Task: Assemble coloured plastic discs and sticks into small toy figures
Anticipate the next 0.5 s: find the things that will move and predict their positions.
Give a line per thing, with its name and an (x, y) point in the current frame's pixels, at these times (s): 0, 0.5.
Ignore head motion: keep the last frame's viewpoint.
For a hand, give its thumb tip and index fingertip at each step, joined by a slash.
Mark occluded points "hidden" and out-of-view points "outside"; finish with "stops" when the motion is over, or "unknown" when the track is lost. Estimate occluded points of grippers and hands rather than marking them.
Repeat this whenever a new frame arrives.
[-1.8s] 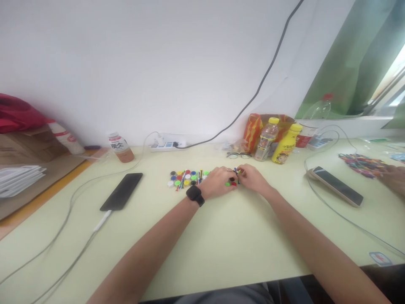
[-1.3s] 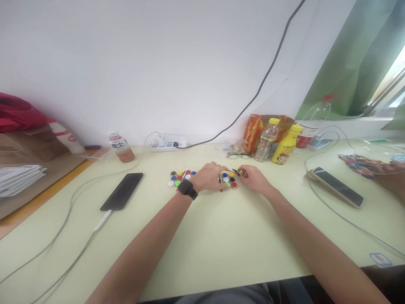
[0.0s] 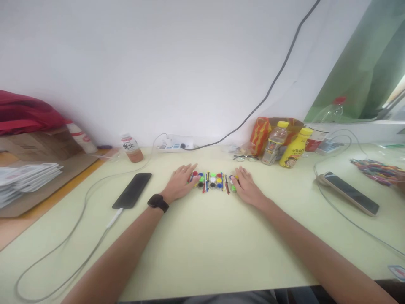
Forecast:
left hand: (199, 177)/(198, 165) (206, 182)/(208, 171)

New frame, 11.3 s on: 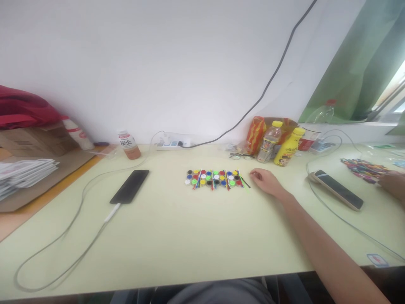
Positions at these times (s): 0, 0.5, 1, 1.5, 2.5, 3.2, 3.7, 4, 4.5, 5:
green plastic disc: (232, 183) (232, 183) (232, 183) (228, 188) (217, 199) (218, 204) stops
green plastic stick: (242, 182) (242, 182) (242, 182) hidden hidden (245, 185) (243, 184) (244, 184) (240, 183) (224, 203)
right hand: (254, 177)/(251, 177) (251, 177)/(250, 179) (246, 181)/(243, 182) (236, 183)/(230, 183) (237, 183)/(235, 186) (247, 183)/(244, 186) (249, 184)/(245, 186) (248, 183)/(245, 186) (241, 181)/(242, 182) (221, 200)/(220, 193)

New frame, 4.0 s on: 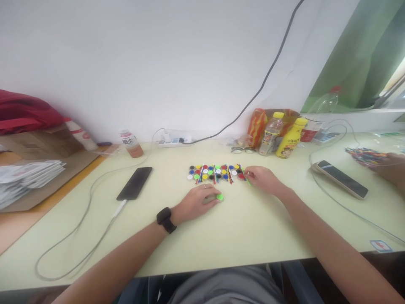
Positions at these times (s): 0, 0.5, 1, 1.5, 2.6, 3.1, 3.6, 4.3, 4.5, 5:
green plastic stick: (246, 177) (242, 176) (226, 196) (222, 191) (217, 196) (215, 199) (216, 197) hidden hidden hidden
left hand: (219, 201)/(223, 197) (219, 201)/(221, 197) (217, 192)/(220, 185) (215, 189)/(216, 191) (214, 197)/(221, 198) (217, 202)/(220, 201) (217, 202)/(222, 195) (209, 184)/(212, 182) (205, 182)/(213, 181) (205, 184)/(210, 182)
right hand: (250, 177)/(247, 180) (242, 175)/(243, 176) (223, 193)/(222, 187) (223, 193)/(221, 189) (223, 196)/(223, 198) (226, 197)/(224, 199) (225, 191)/(223, 192) (241, 165)/(245, 180) (244, 164)/(248, 176) (245, 179)/(254, 181)

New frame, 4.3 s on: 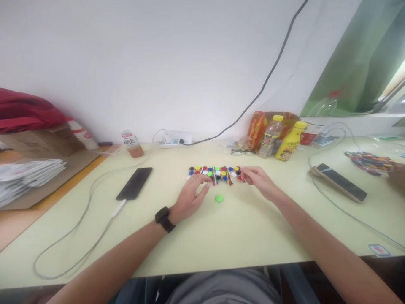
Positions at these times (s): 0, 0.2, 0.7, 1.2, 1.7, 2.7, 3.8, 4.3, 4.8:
right hand: (240, 167)/(245, 181) (244, 165)/(248, 178) (245, 180)/(253, 183) (247, 178)/(243, 175) (248, 177)/(243, 175) (251, 175)/(247, 174) (247, 174)/(245, 174) (246, 175)/(242, 172) (245, 175)/(243, 171)

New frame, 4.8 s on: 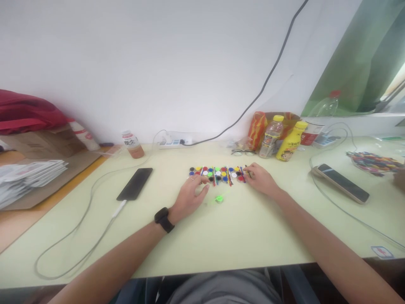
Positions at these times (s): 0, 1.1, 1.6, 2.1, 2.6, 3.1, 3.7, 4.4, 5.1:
green plastic disc: (220, 198) (220, 198) (220, 198) (220, 198) (220, 198) (220, 198) (220, 198) (204, 197) hidden
green plastic stick: (219, 198) (219, 198) (219, 198) (219, 198) (219, 198) (219, 198) (219, 198) (206, 198) hidden
red plastic disc: (240, 178) (240, 178) (240, 178) (240, 178) (240, 178) (240, 178) (240, 178) (240, 178) (225, 200)
left hand: (206, 186)/(209, 185) (206, 186)/(209, 184) (207, 186)/(209, 185) (207, 187)/(209, 185) (207, 187)/(209, 185) (207, 187)/(209, 185) (216, 198)/(222, 192) (210, 198)/(209, 199) (213, 201)/(212, 204)
right hand: (246, 176)/(243, 172) (245, 174)/(243, 175) (246, 172)/(244, 175) (247, 173)/(246, 176) (246, 173)/(245, 176) (244, 173)/(241, 174) (248, 169)/(247, 170) (242, 180)/(241, 179) (226, 203)/(228, 203)

